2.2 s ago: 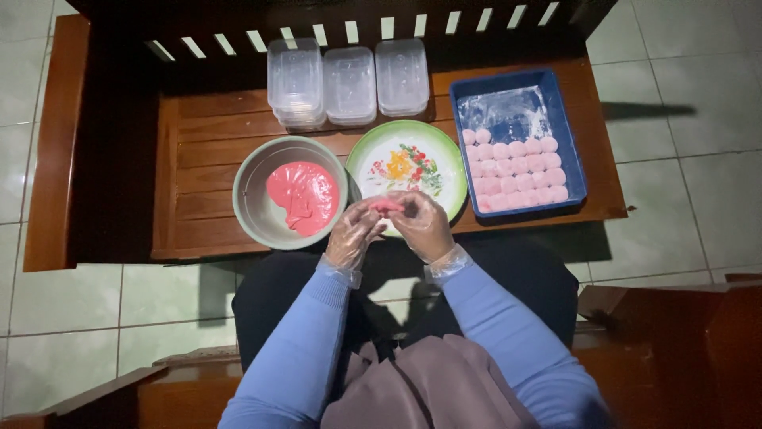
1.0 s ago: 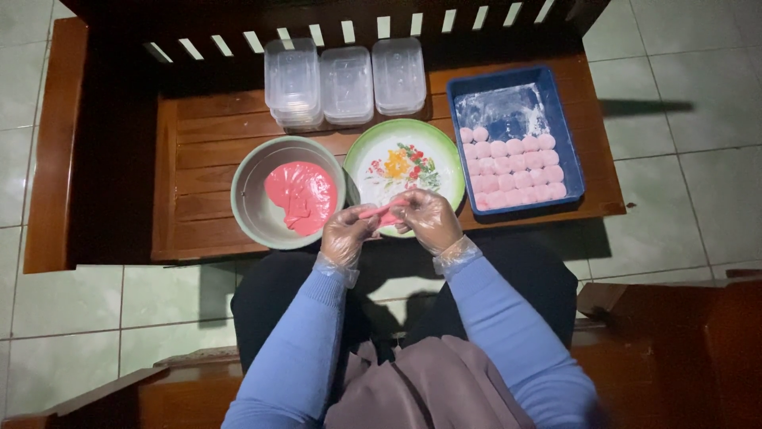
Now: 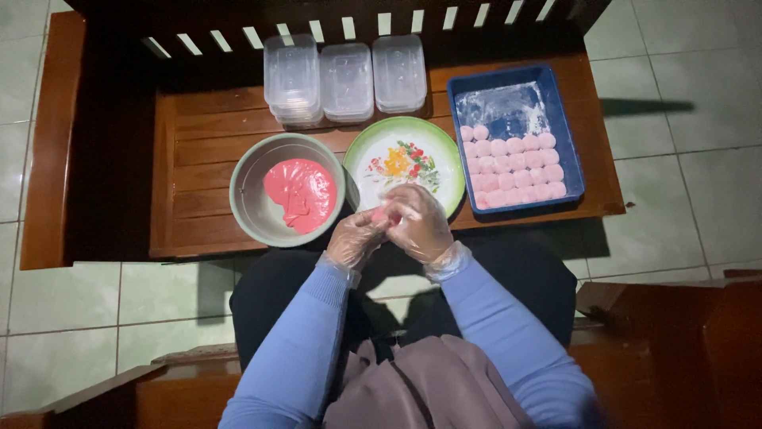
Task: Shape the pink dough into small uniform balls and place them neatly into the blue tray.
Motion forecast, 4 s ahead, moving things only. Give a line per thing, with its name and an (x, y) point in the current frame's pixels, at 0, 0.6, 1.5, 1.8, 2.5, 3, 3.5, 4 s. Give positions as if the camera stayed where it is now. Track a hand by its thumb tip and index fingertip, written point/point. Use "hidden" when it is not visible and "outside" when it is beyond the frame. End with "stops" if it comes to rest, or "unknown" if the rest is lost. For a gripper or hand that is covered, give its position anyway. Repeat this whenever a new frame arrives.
left hand: (401, 219)/(392, 209) (372, 209)/(367, 186) (382, 217)/(377, 204) (377, 212)/(370, 206) (391, 220)/(381, 209) (381, 219)/(377, 213) (396, 225)/(389, 219) (388, 224)/(385, 216)
right hand: (380, 215)/(387, 216) (381, 208)/(391, 196) (384, 211)/(393, 191) (374, 219)/(374, 206) (386, 222)/(374, 203) (373, 235)/(372, 202) (385, 231)/(374, 211) (379, 226)/(382, 207)

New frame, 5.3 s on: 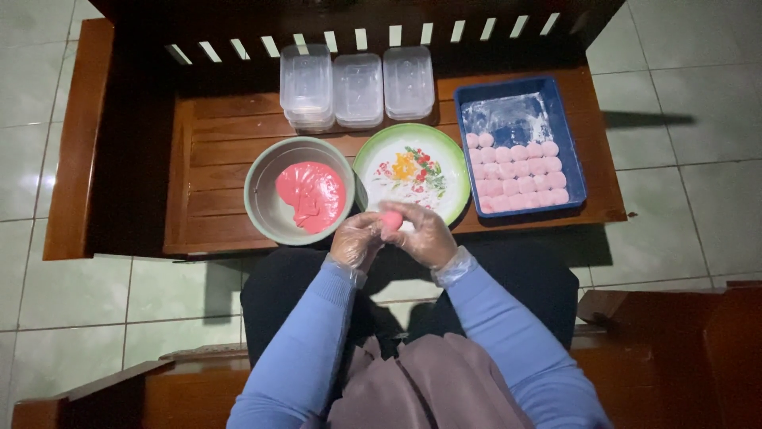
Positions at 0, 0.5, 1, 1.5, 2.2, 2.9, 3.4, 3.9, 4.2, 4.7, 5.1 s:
small pink dough ball: (391, 220) (381, 227) (391, 234) (358, 242) hidden hidden hidden hidden (358, 236) hidden hidden
left hand: (391, 219)/(385, 211) (387, 227)/(383, 223) (397, 233)/(389, 218) (341, 205)/(370, 188) (318, 216)/(366, 181) (304, 208)/(357, 179) (320, 214)/(358, 184) (327, 208)/(371, 177) (304, 210)/(354, 184) (296, 250)/(322, 207) (341, 206)/(373, 174)
right hand: (377, 241)/(380, 202) (379, 254)/(384, 188) (380, 236)/(378, 223) (342, 250)/(351, 215) (301, 287)/(301, 223) (351, 222)/(354, 180) (316, 297)/(311, 229) (334, 221)/(343, 174) (339, 258)/(351, 194) (316, 307)/(299, 237) (336, 234)/(338, 184)

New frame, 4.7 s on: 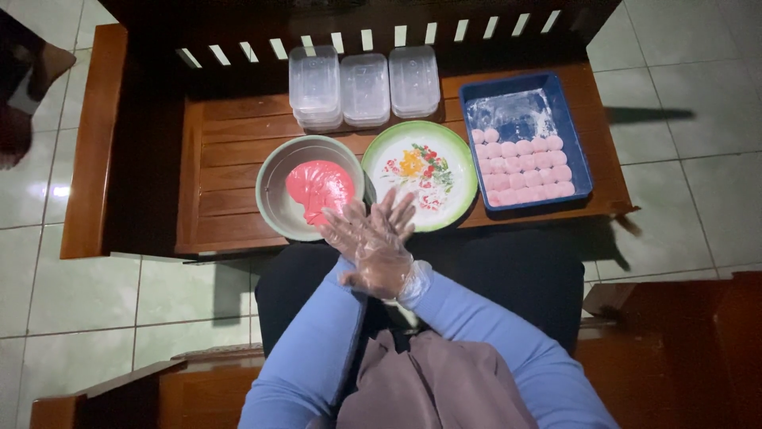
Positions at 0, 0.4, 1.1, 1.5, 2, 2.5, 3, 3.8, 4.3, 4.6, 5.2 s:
small pink dough ball: hidden hidden hidden (374, 219) (372, 218) (370, 217) (384, 204) (391, 194) (383, 199) (389, 202) hidden
left hand: (313, 240)/(337, 198) (359, 193)/(388, 164) (335, 212)/(379, 179) (341, 190)/(389, 172) (317, 194)/(353, 170) (346, 199)/(368, 177) (341, 183)/(359, 174) (307, 145)/(320, 141) stops
right hand: (337, 291)/(319, 224) (352, 223)/(353, 174) (330, 293)/(315, 235) (346, 253)/(352, 193) (343, 286)/(341, 212) (368, 220)/(367, 174) (395, 186)/(392, 176) (393, 196)/(387, 192) (383, 196)/(378, 195) (392, 193)/(383, 191) (405, 216)/(399, 208)

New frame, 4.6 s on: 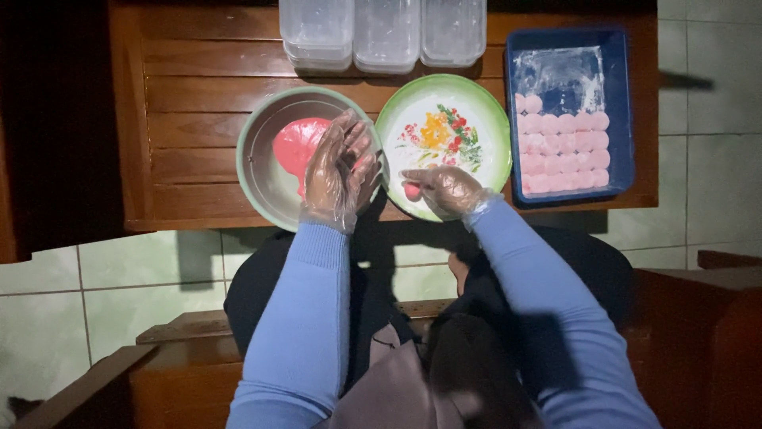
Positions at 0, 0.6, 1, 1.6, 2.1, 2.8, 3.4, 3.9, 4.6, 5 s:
small pink dough ball: (412, 191) hidden hidden hidden (420, 195) (430, 187) (437, 181) (440, 177) (443, 170) (449, 164)
right hand: (419, 180)/(405, 175) (424, 201)/(415, 189) (440, 204)/(448, 193) (414, 194)/(408, 190) (413, 198)/(415, 186) (422, 196)/(417, 192) (437, 181)/(431, 175) (418, 201)/(415, 186) (436, 169)/(439, 168) (458, 154)/(455, 158)

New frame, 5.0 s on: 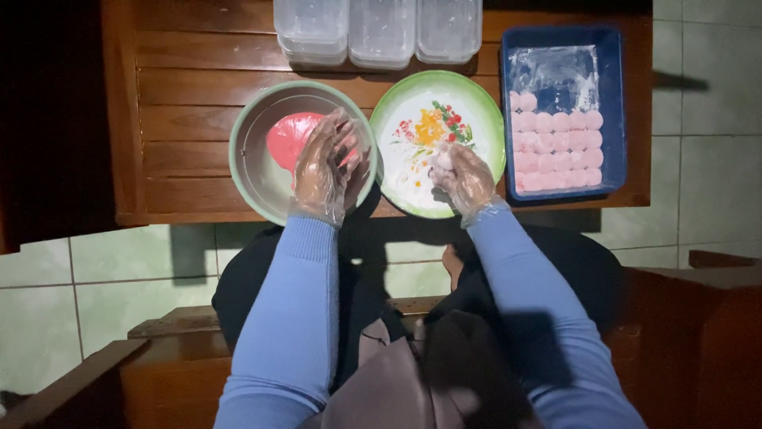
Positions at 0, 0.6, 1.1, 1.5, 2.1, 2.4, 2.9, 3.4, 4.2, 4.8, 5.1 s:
small pink dough ball: (443, 161) (489, 139) (557, 100) (564, 94) (557, 96) stops
left hand: (321, 123)/(336, 118) (346, 123)/(351, 115) (362, 120)/(366, 113) (359, 122)/(360, 114) (359, 121)/(362, 116) (360, 122)/(362, 115) (356, 122)/(359, 115) (314, 136)/(313, 128) (266, 164)/(251, 148) (266, 165)/(257, 152) (263, 165)/(258, 153)
right hand: (452, 151)/(449, 156) (476, 154)/(473, 135) (557, 101)/(554, 96) (570, 87)/(564, 91) (557, 95)/(554, 91) (560, 93)/(550, 91) (559, 91)/(555, 90) (489, 117)/(486, 122) (309, 191)/(300, 185) (329, 176)/(329, 173) (338, 190)/(341, 181)

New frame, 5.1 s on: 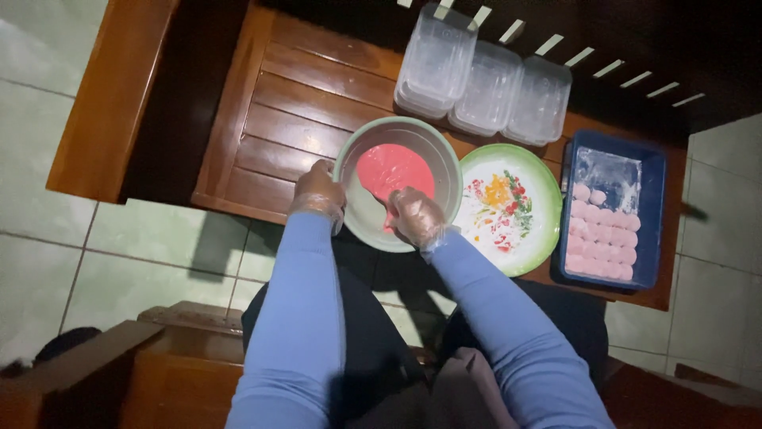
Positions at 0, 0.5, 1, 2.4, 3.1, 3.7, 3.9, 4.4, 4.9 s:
small pink dough piece: hidden (401, 215) (400, 213) (412, 191) (429, 193) (464, 201) (491, 218) (514, 246) (543, 265)
left hand: (337, 184)/(332, 171) (336, 183)/(332, 170) (337, 183)/(332, 171) (406, 210)/(403, 189) (409, 214)/(406, 210) (399, 191)/(396, 182) (406, 182)/(389, 161) (525, 253)/(515, 234) (547, 250)/(541, 220)
right hand: (388, 225)/(394, 217) (411, 212)/(409, 204) (394, 219)/(403, 194) (406, 193)/(416, 165) (409, 200)/(417, 189) (441, 212)/(445, 196) (472, 226)/(474, 188) (510, 265)/(518, 223) (537, 275)/(538, 250)

